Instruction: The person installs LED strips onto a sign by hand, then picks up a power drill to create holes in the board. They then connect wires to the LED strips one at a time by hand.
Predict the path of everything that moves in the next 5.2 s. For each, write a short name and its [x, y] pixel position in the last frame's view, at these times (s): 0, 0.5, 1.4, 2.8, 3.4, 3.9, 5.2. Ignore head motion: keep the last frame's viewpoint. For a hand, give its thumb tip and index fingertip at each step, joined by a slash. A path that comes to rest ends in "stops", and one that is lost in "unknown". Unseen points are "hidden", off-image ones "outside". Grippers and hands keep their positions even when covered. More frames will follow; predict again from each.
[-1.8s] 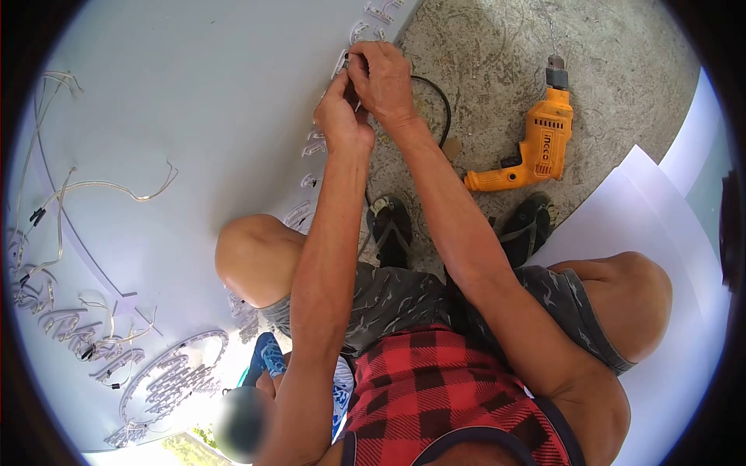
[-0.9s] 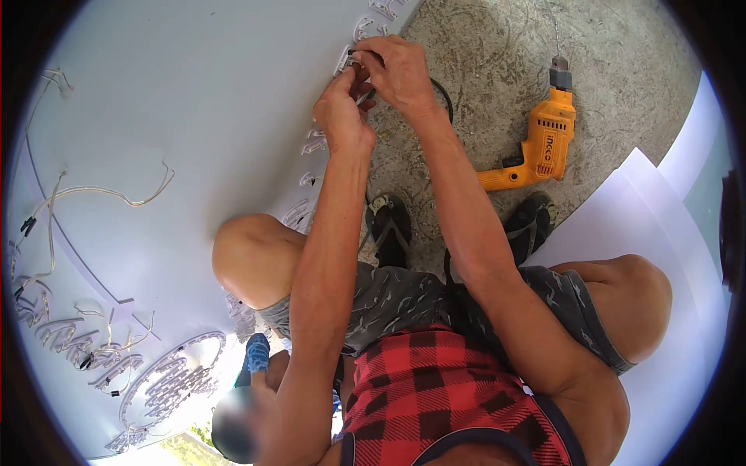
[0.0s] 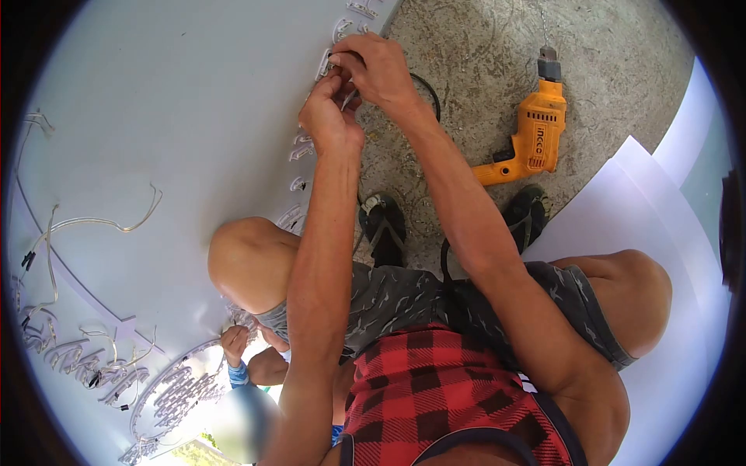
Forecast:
orange power drill: [539, 136] [539, 136] [539, 136] [542, 129] [538, 140] [566, 153] [469, 152]
short thin LED wire with black connectors: [335, 68] [330, 68] [343, 67] [378, 108] [380, 90] stops
left hand: [332, 77]/[336, 69] [326, 76]/[334, 70] [339, 72]/[345, 75] [405, 152]/[393, 125] [560, 119]/[531, 115] [577, 113]/[559, 109] [446, 124]/[448, 113]
right hand: [334, 59]/[338, 51] [336, 61]/[338, 50] [341, 64]/[347, 58] [535, 121]/[574, 120] [511, 150]/[519, 138] [565, 211]/[558, 170] [477, 201]/[470, 186]

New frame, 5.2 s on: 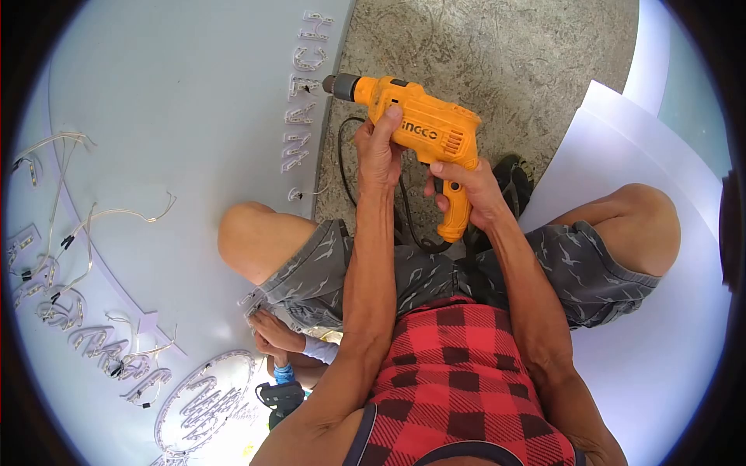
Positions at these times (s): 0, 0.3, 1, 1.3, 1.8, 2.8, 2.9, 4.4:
orange power drill: [425, 128] [422, 129] [403, 122] [390, 118] [427, 128] [499, 93] [497, 94] [492, 92]
short thin LED wire with black connectors: [337, 95] [337, 95] [337, 95] [337, 95] [337, 95] [337, 95] [337, 95] [314, 106]
left hand: [393, 108]/[400, 101] [386, 110]/[392, 100] [361, 103]/[374, 89] [347, 101]/[364, 85] [394, 107]/[403, 105] [501, 66]/[492, 70] [500, 70]/[488, 73] [312, 94]/[312, 102]
right hand: [434, 164]/[429, 155] [424, 172]/[421, 162] [408, 169]/[407, 163] [400, 166]/[398, 163] [436, 176]/[426, 165] [428, 70]/[432, 58] [405, 56]/[403, 50] [321, 104]/[317, 82]

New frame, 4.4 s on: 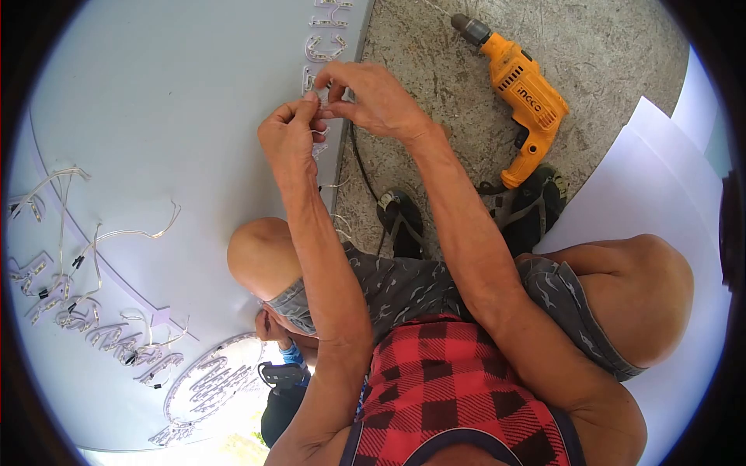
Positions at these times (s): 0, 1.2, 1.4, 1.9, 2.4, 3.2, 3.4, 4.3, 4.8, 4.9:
short thin LED wire with black connectors: [322, 107] [322, 82] [321, 82] [312, 85] [314, 79] [321, 77] [314, 79] stops
left hand: [319, 94]/[320, 102] [327, 96]/[327, 98] [327, 99]/[328, 99] [342, 97]/[343, 97] [344, 90]/[345, 93] [309, 65]/[315, 74] [317, 90]/[322, 92] [315, 82]/[323, 75] stops
right hand: [329, 107]/[323, 83] [325, 75]/[325, 65] [324, 74]/[324, 65] [312, 76]/[314, 66] [326, 73]/[323, 71] [324, 84]/[324, 68] [319, 77]/[322, 65] [324, 78]/[319, 65] stops

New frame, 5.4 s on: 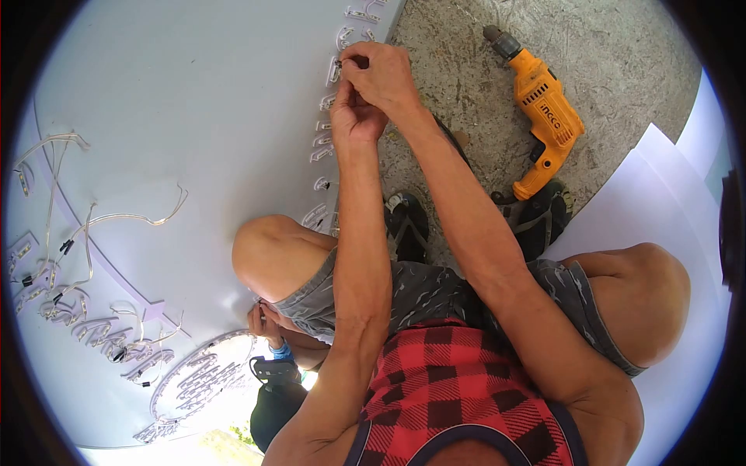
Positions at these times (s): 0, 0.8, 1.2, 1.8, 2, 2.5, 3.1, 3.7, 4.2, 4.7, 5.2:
left hand: [341, 71]/[352, 64] [337, 66]/[347, 62] [339, 77]/[349, 67] [353, 107]/[355, 97] [344, 118]/[345, 108] [328, 163]/[324, 133] [304, 181]/[295, 144] [319, 189]/[305, 147] [324, 185]/[308, 145] stops

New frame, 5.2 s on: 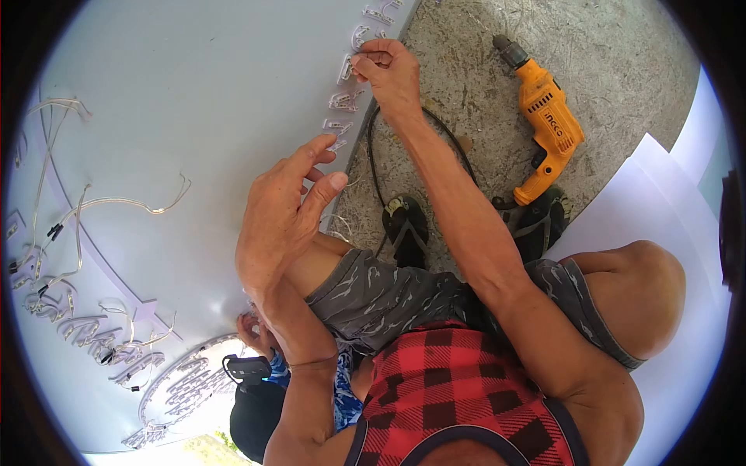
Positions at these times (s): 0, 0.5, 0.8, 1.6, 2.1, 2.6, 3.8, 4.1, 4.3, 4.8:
left hand: [345, 176]/[330, 139] [348, 175]/[329, 139] [350, 175]/[329, 138] [315, 141]/[298, 105] unknown
right hand: [353, 59]/[365, 47] [352, 56]/[364, 48] [355, 58]/[367, 44] [341, 75]/[338, 53] unknown

